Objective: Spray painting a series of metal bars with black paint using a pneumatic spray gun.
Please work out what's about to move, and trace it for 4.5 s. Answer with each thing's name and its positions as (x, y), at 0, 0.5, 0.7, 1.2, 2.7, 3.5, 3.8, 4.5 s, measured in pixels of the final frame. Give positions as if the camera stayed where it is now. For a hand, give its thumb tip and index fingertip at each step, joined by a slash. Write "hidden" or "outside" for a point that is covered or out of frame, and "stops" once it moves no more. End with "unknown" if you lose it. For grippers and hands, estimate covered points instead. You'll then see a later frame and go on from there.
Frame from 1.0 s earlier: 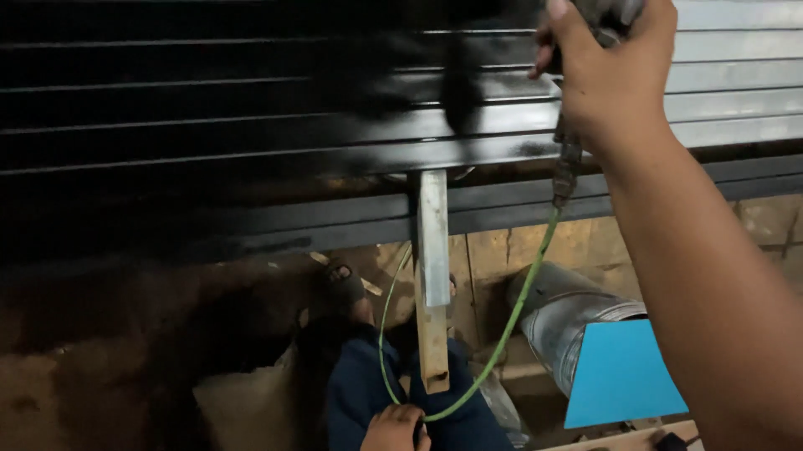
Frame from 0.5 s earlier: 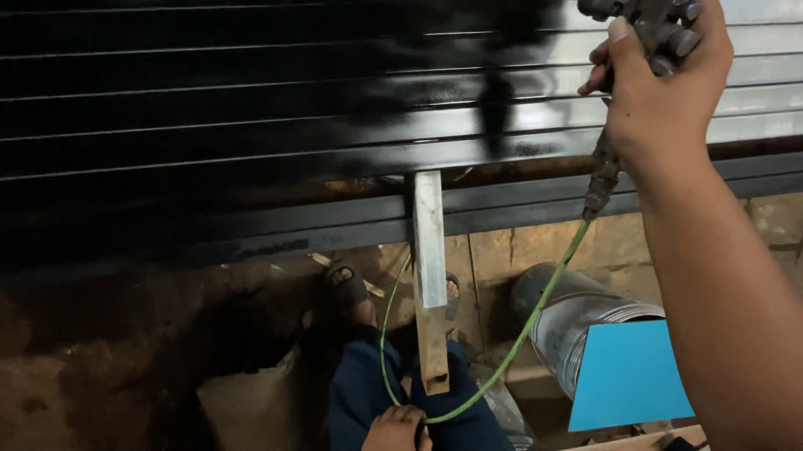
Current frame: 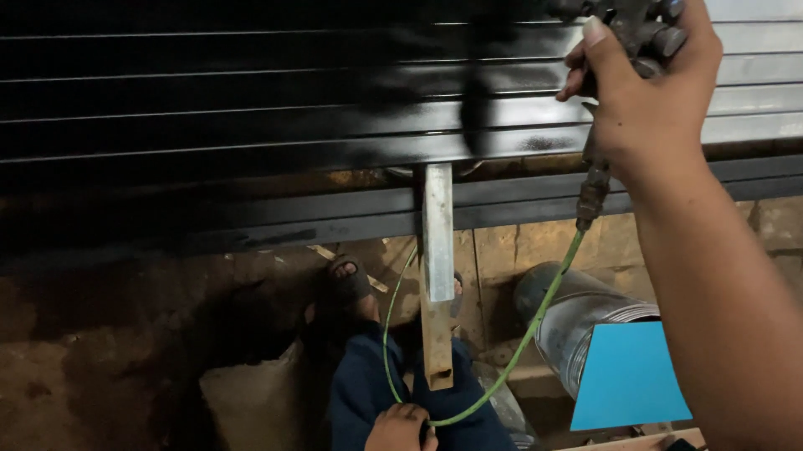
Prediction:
pneumatic spray gun with paint cup: (630, 28) (527, 25) (482, 20) (360, 18) (785, 213) (625, 170) (554, 171) (586, 172)
green air hose: (487, 397) (477, 404) (473, 402) (456, 398) (467, 433) (456, 412) stops
left hand: (432, 429)/(427, 423) (431, 430)/(423, 429) (433, 427)/(422, 425) (419, 427)/(411, 435) (396, 441)/(395, 432) (416, 442)/(400, 426) stops
right hand: (597, 20)/(610, 2) (498, 27)/outside (450, 26)/outside (334, 31)/outside (750, 222)/(773, 183) (599, 179)/(606, 137) (528, 180)/(535, 135) (555, 180)/(571, 137)

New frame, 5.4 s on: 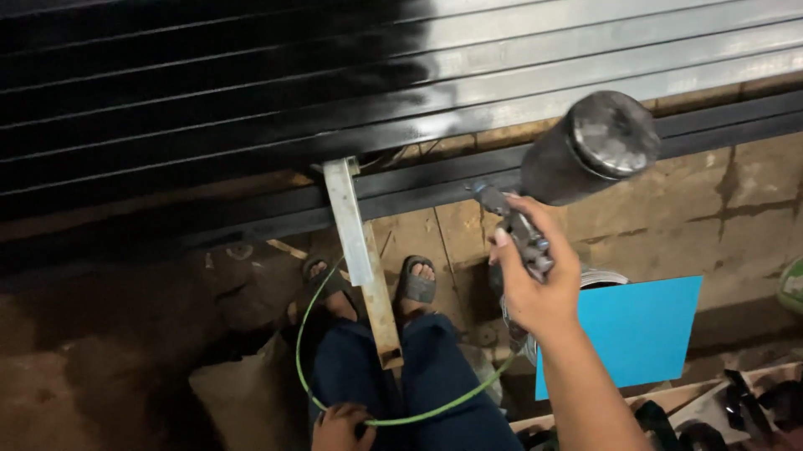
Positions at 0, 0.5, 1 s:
pneumatic spray gun with paint cup: (524, 231) (392, 235) (266, 253)
green air hose: (427, 415) (410, 423) (400, 426)
left hand: (375, 427)/(375, 417) (373, 432)/(380, 428) (365, 439)/(376, 434)
right hand: (504, 231)/(511, 202) (380, 244)/(374, 212) (253, 264)/(237, 232)

